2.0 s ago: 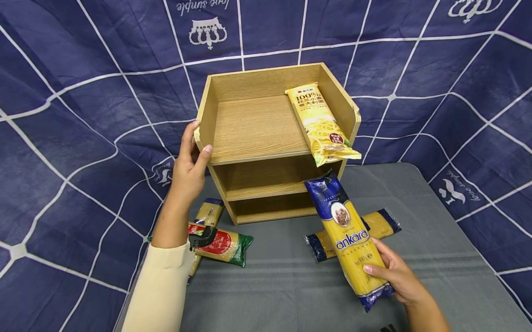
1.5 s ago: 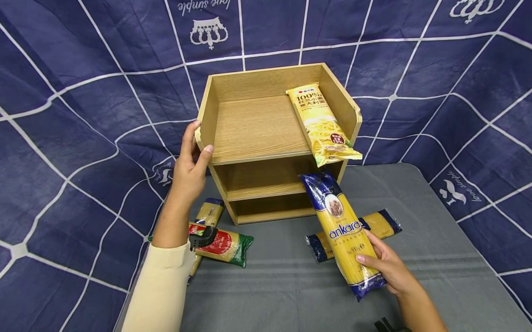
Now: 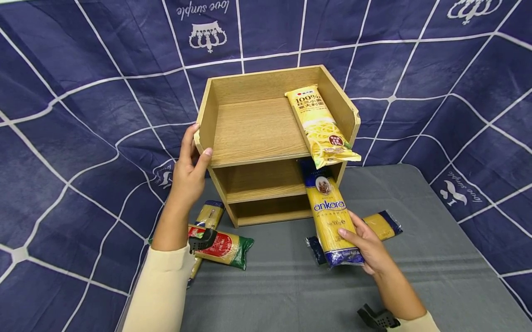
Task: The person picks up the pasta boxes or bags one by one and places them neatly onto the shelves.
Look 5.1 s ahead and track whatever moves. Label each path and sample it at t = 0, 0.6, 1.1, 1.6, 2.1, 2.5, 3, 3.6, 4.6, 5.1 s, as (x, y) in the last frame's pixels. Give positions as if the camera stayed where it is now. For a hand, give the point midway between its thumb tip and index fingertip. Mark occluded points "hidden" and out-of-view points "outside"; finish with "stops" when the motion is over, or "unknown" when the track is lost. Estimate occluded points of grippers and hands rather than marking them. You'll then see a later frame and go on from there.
yellow and blue Ankara spaghetti bag: (330, 211) (327, 205) (324, 200) (322, 195) (321, 194) (322, 193) (321, 192) (318, 186) (316, 176) (315, 173)
right hand: (340, 220) (338, 214) (336, 210) (336, 205) (340, 213) (337, 220) (333, 216) (330, 204) (332, 189) (328, 186)

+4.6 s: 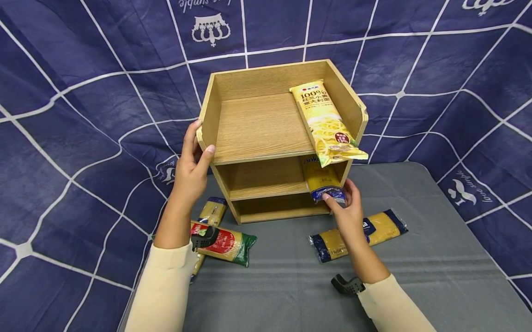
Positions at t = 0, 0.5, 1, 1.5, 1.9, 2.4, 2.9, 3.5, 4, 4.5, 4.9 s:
navy La Sicilia spaghetti bag: (366, 231) (366, 231) (366, 231) (366, 231) (366, 231) (366, 231) (366, 231) (360, 240) (358, 240) (361, 236) (363, 240)
right hand: (337, 187) (333, 184) (332, 185) (339, 190) (346, 198) (348, 208) (348, 220) (350, 230) (348, 237) (348, 230) (349, 235)

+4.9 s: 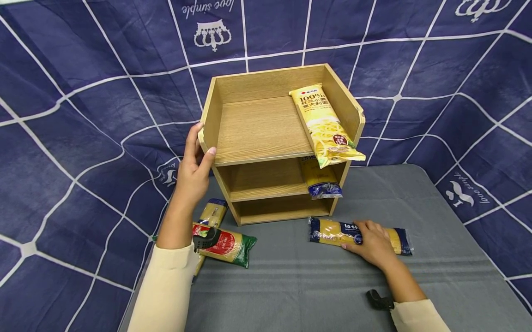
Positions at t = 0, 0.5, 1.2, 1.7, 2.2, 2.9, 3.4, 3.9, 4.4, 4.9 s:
navy La Sicilia spaghetti bag: (359, 235) (362, 242) (366, 251) (364, 254) (366, 261) (362, 263) (354, 265) (345, 263) (338, 259) (330, 256)
right hand: (348, 236) (367, 248) (372, 258) (371, 263) (374, 269) (369, 270) (362, 270) (354, 271) (347, 268) (337, 264)

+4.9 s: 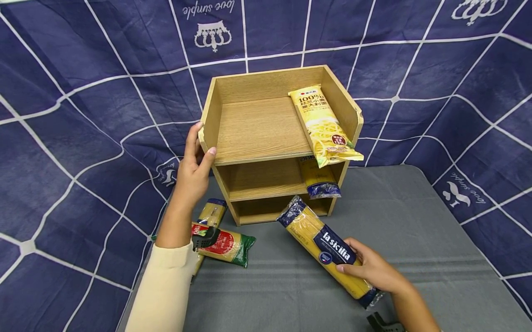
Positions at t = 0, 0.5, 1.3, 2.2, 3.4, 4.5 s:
navy La Sicilia spaghetti bag: (329, 251) (322, 246) (309, 237) (300, 220) (295, 201) (293, 196)
right hand: (335, 263) (326, 256) (310, 247) (301, 230) (301, 213) (299, 216)

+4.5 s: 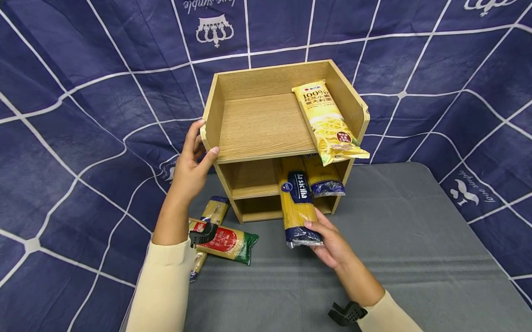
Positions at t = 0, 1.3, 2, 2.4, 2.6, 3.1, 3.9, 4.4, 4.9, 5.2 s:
navy La Sicilia spaghetti bag: (297, 195) (296, 185) (294, 184) (294, 180) (293, 177) (292, 173) stops
right hand: (302, 214) (313, 213) (300, 216) (299, 208) (300, 202) (298, 193) (296, 186) (297, 193) (303, 200) (314, 202)

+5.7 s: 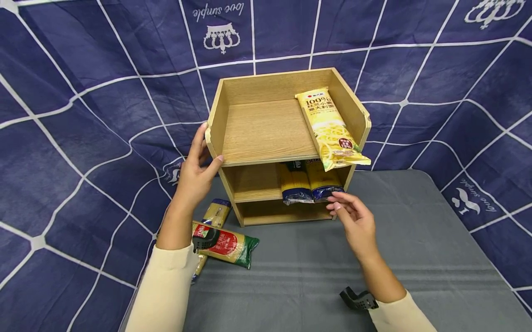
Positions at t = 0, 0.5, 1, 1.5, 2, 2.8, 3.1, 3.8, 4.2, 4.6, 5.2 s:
left hand: (209, 140) (203, 149) (200, 170) (205, 189) (207, 204) (206, 229) (207, 238) (205, 257) (202, 263) (202, 261) (208, 255)
right hand: (334, 200) (355, 183) (374, 163) (381, 138) (366, 118) (362, 111) stops

